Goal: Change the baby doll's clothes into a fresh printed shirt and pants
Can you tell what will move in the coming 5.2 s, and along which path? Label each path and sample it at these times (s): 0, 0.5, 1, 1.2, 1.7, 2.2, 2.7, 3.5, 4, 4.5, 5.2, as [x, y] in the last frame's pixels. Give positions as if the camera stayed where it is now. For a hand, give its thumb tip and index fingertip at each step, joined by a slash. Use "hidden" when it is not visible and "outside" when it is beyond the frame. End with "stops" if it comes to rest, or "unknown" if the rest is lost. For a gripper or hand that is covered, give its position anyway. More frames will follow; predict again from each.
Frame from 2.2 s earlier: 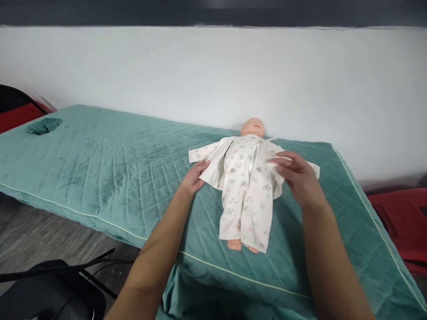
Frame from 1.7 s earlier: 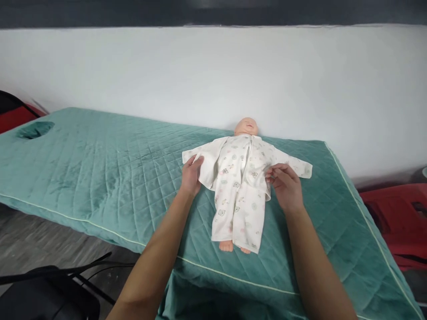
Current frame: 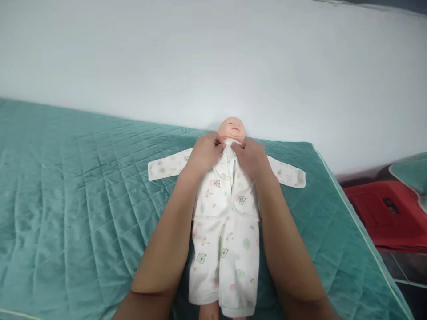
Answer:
left hand: [223, 145]/[224, 147] [228, 140]/[229, 142] [228, 145]/[230, 144] [228, 145]/[230, 144] [226, 147]/[228, 145] [227, 147]/[227, 142] [229, 147]/[229, 139] [225, 149]/[234, 147] [222, 146]/[232, 143] stops
right hand: [234, 145]/[242, 151] [238, 138]/[240, 146] [235, 144]/[232, 144] [232, 145]/[230, 142] [232, 146]/[231, 146] [231, 150]/[231, 146] [231, 150]/[230, 146] [237, 142]/[234, 149] [235, 144]/[230, 152] [234, 149]/[226, 147] [239, 147]/[234, 146]

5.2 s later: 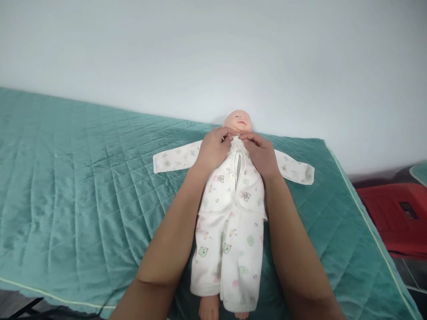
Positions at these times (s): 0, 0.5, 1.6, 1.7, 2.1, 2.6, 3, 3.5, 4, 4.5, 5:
left hand: [229, 137]/[238, 137] [234, 154]/[237, 153] [238, 156]/[242, 153] [238, 156]/[241, 154] [237, 156]/[237, 156] [236, 157]/[239, 156] [239, 155]/[237, 154] [237, 160]/[237, 149] [234, 164]/[238, 149] [231, 164]/[235, 151] [236, 157]/[235, 153]
right hand: [246, 141]/[240, 140] [249, 165]/[250, 159] [246, 159]/[244, 154] [245, 160]/[243, 155] [241, 166]/[240, 156] [235, 170]/[240, 154] [236, 170]/[239, 150] [235, 170]/[237, 149] [234, 171]/[236, 149] [234, 170]/[235, 151] [233, 174]/[241, 164]

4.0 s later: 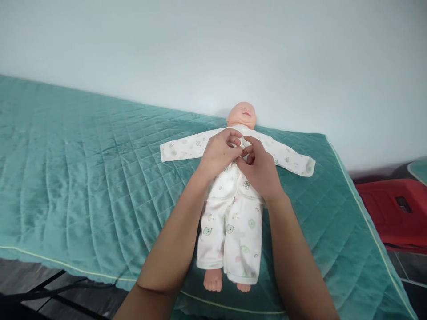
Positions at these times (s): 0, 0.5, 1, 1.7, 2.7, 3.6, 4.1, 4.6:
left hand: [239, 152]/[243, 139] [237, 152]/[240, 140] [241, 145]/[241, 141] [237, 146]/[248, 145] [238, 151]/[244, 143] [236, 147]/[246, 143] [234, 148]/[236, 151] [238, 168]/[239, 171]
right hand: [239, 159]/[241, 139] [239, 158]/[240, 141] [238, 162]/[246, 153] [246, 170]/[254, 180] [240, 168]/[245, 179] [238, 168]/[244, 179] [240, 165]/[247, 177] [240, 168]/[244, 165]

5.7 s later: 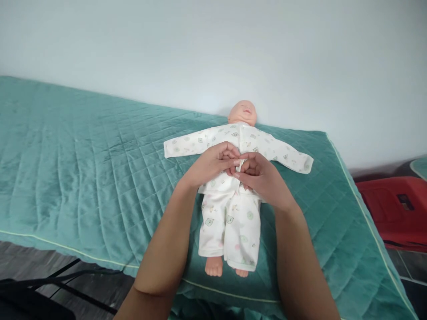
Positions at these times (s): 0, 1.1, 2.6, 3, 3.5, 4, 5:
left hand: [243, 162]/[240, 159] [236, 169]/[242, 163] [235, 171]/[239, 162] [234, 166]/[240, 164] [236, 166]/[245, 164] [234, 152]/[238, 150] [237, 149]/[236, 155]
right hand: [234, 173]/[239, 161] [234, 176]/[238, 156] [247, 160]/[248, 157] [254, 159]/[258, 148] [241, 170]/[245, 146] [246, 162]/[248, 146] [245, 165]/[251, 144]

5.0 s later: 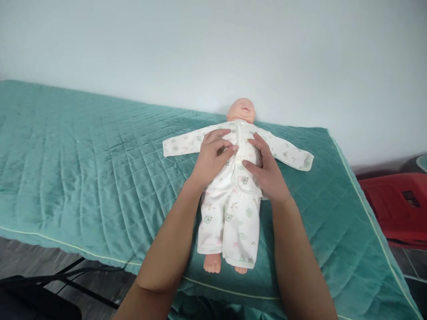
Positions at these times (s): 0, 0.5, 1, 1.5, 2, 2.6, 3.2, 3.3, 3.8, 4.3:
left hand: [235, 147]/[234, 152] [239, 152]/[239, 157] [236, 149]/[237, 152] [229, 161]/[229, 162] [231, 190]/[229, 185] [235, 189]/[231, 197] [237, 175]/[232, 171] [236, 175]/[228, 171] [230, 176]/[224, 173] [234, 155]/[235, 152]
right hand: [243, 162]/[248, 141] [242, 163]/[247, 142] [242, 164]/[247, 142] [245, 162]/[249, 143] [244, 162]/[247, 145] [244, 162]/[247, 145] [244, 162]/[247, 145] [245, 160]/[248, 144] [247, 157]/[250, 142] [235, 169]/[245, 139]

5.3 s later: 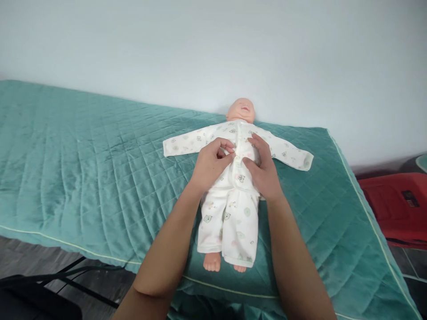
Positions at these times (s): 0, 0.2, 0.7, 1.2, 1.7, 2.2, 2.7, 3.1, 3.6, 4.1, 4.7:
white printed baby shirt: [237, 155] [237, 155] [238, 155] [236, 155] [238, 159] [238, 157] [237, 157] [238, 158] [236, 168] stops
white printed baby pants: [229, 223] [229, 223] [229, 223] [229, 223] [229, 223] [229, 223] [229, 223] [229, 223] [229, 223] [228, 222] [227, 235]
left hand: [232, 156]/[234, 149] [231, 153]/[233, 150] [238, 151]/[244, 144] [233, 146]/[238, 135] [220, 182]/[223, 163] [179, 162]/[176, 147] [165, 148]/[170, 138] [164, 154]/[170, 144] [187, 255]/[195, 242] [203, 251]/[205, 246] [198, 266]/[200, 255]
right hand: [245, 159]/[248, 141] [247, 158]/[247, 142] [248, 155]/[242, 157] [240, 158]/[244, 138] [238, 225]/[241, 195] [300, 168]/[309, 158] [309, 165]/[307, 154] [293, 177]/[302, 164] [263, 272]/[262, 251] [227, 257]/[221, 246] [235, 280]/[230, 264]

